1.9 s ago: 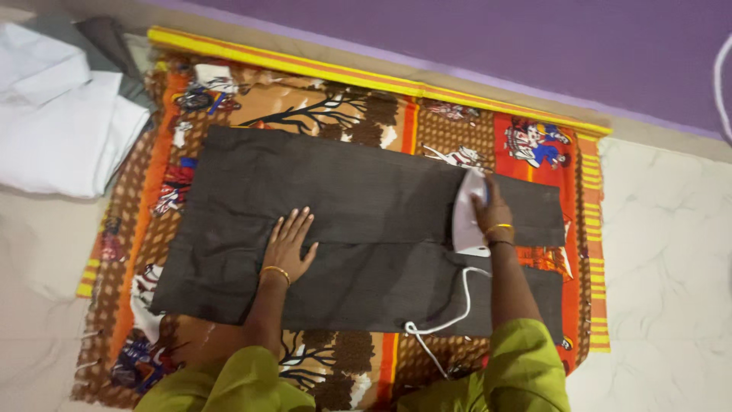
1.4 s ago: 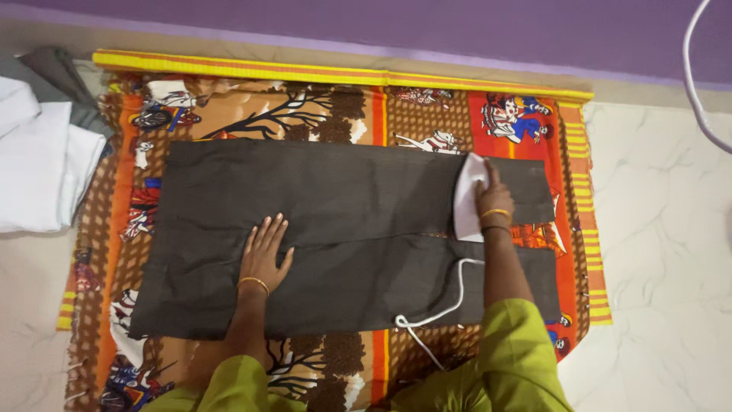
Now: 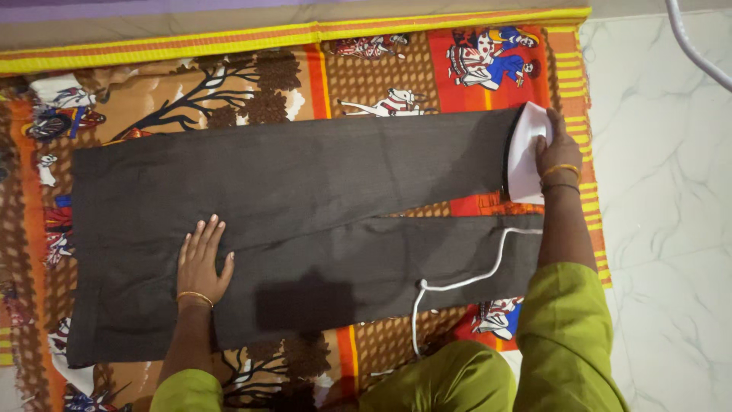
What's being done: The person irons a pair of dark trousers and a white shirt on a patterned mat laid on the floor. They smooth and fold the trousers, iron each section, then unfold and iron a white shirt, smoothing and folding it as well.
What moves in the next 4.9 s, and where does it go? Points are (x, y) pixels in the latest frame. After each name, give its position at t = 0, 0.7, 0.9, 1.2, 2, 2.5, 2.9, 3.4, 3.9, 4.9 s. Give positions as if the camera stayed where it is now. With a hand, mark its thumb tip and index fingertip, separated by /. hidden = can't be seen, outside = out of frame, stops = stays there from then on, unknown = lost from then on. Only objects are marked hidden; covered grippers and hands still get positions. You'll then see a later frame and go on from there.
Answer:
white and blue electric iron: (530, 154) (569, 215) (520, 246) (371, 274) (209, 312) (210, 324) (169, 331) (104, 346) (292, 287) (382, 267)
left hand: (231, 253)/(222, 223) (230, 255)/(220, 226) (234, 252)/(220, 223) (251, 286)/(218, 252) (108, 306)/(81, 300) (94, 305)/(93, 309) (64, 322)/(69, 321) outside (157, 314)/(131, 285) (167, 324)/(123, 290)
right hand: (538, 140)/(552, 110) (573, 208)/(594, 178) (520, 237)/(527, 207) (375, 280)/(366, 247) (220, 311)/(215, 287) (210, 331)/(214, 296) (166, 340)/(178, 304) (102, 350)/(105, 316) (291, 289)/(301, 258) (382, 257)/(383, 230)

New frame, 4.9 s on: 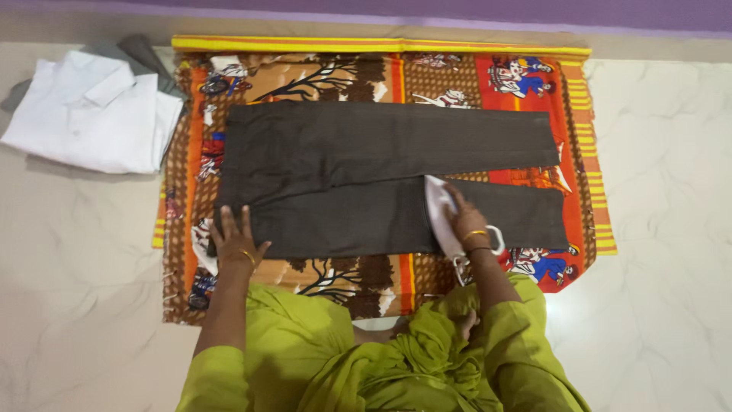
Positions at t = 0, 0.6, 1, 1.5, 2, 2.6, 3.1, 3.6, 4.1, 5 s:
white and blue electric iron: (444, 215) (530, 217) (564, 210) (579, 214) (596, 258) (518, 160) (533, 144) (559, 134) (589, 194) (610, 272)
left hand: (269, 243)/(244, 209) (391, 239)/(390, 210) (394, 239)/(394, 211) (398, 234)/(401, 205) (396, 208)/(388, 192) (404, 225)/(402, 202) (405, 225)/(403, 201) (403, 225)/(402, 202) (400, 228)/(398, 205) (362, 233)/(366, 208)
right hand: (444, 207)/(447, 185) (532, 207)/(548, 186) (567, 204)/(581, 188) (584, 204)/(600, 188) (597, 248)/(612, 228) (512, 160)/(526, 133) (529, 148)/(545, 122) (561, 137)/(580, 110) (594, 199)/(614, 173) (582, 252)/(611, 230)

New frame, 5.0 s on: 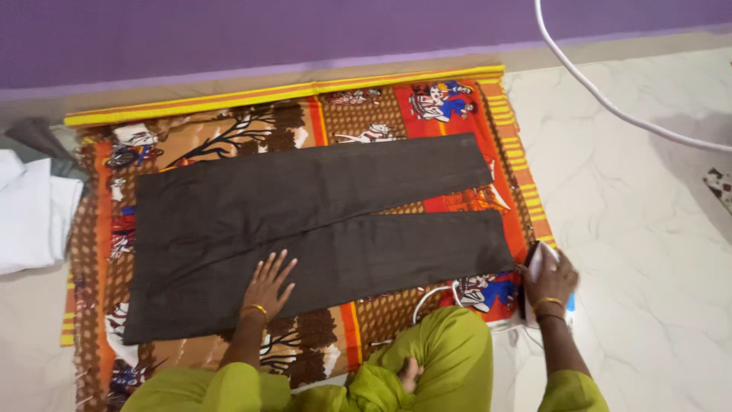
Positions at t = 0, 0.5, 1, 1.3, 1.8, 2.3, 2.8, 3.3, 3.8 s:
dark grey trousers: (307, 235) (307, 235) (307, 235) (307, 235) (321, 254) (327, 260) (331, 258) (330, 264) (313, 262)
left hand: (295, 282)/(295, 254) (198, 226)/(182, 203) (159, 193)/(162, 163) (151, 177)/(147, 168) (102, 292)/(93, 283) (160, 304)/(137, 296) (161, 253)/(124, 255) (141, 256)/(120, 256) (278, 284)/(284, 254)
right hand: (519, 267)/(541, 242) (426, 219)/(449, 201) (463, 162)/(465, 140) (455, 138)/(451, 128) (489, 209)/(490, 204) (475, 261)/(479, 235) (438, 230)/(436, 210) (436, 224)/(440, 214) (443, 230)/(461, 214)

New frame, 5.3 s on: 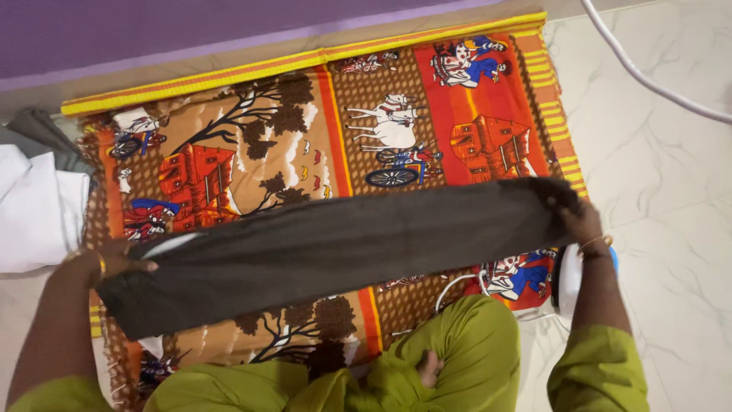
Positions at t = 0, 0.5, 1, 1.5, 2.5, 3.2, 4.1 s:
white and blue electric iron: (581, 280) (581, 280) (571, 275) (464, 253) (170, 279) (233, 258) (344, 221)
dark grey trousers: (337, 250) (318, 208) stops
left hand: (158, 270)/(149, 253) (231, 260)/(223, 226) (194, 308)/(175, 273) (174, 286)/(154, 277) (169, 262)/(164, 269) (157, 272)/(152, 274) (248, 260)/(218, 234)
right hand: (549, 200)/(556, 191) (444, 215)/(454, 187) (567, 257)/(596, 231) (473, 242)/(480, 206) (185, 265)/(170, 244) (245, 242)/(229, 224) (351, 204)/(340, 184)

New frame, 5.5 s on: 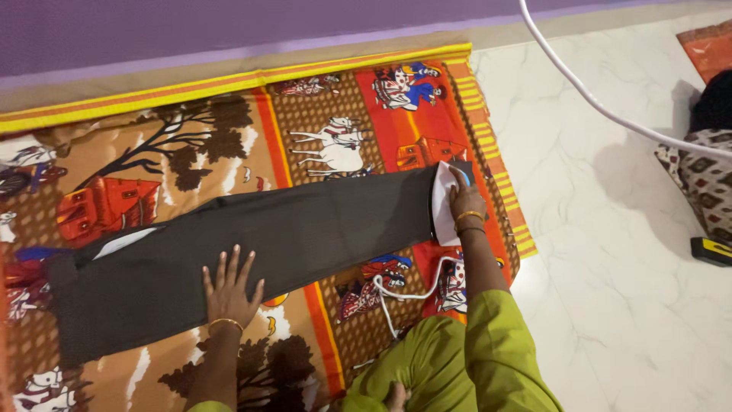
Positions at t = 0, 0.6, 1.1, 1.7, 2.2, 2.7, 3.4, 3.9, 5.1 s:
white and blue electric iron: (448, 205) (484, 211) (499, 263) (506, 277) (537, 296) (517, 297) (383, 273) (169, 281) (307, 247)
left hand: (261, 280)/(252, 251) (258, 278)/(251, 249) (257, 276)/(250, 247) (218, 343)/(211, 313) outside outside (159, 324)/(148, 303) (112, 302)/(84, 296) (95, 304)/(62, 297)
right hand: (453, 188)/(455, 167) (489, 195)/(494, 176) (504, 249)/(510, 227) (507, 268)/(522, 239) (538, 285)/(546, 249) (517, 284)/(520, 249) (382, 265)/(364, 239) (181, 290)/(155, 261) (306, 244)/(300, 218)

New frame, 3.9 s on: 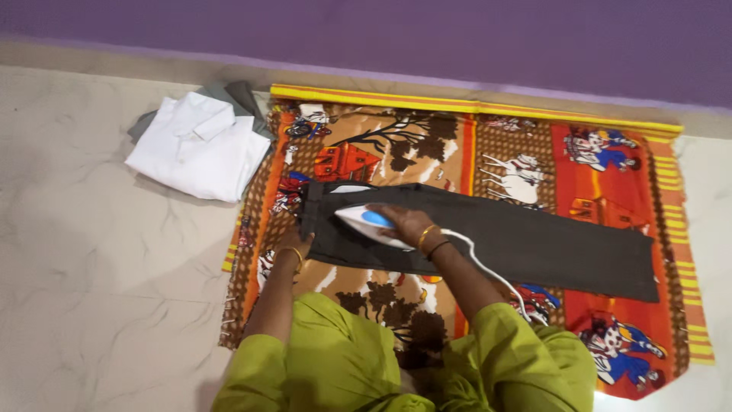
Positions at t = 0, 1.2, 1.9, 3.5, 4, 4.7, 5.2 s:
white and blue electric iron: (373, 224) (469, 244) (545, 246) (662, 336) stops
dark grey trousers: (472, 236) (472, 236) (472, 236) (472, 236) (438, 226) (381, 222) (382, 222)
left hand: (314, 233)/(298, 223) (305, 230)/(290, 217) (400, 270)/(388, 225) (401, 269)/(388, 226) (401, 270)/(388, 226) (304, 201)/(310, 210) (311, 222)/(303, 222)
right hand: (380, 234)/(371, 207) (468, 240)/(470, 218) (547, 242)/(555, 218) (607, 284)/(638, 266) (640, 258)/(634, 245) (354, 259)/(346, 222) (455, 264)/(470, 244)

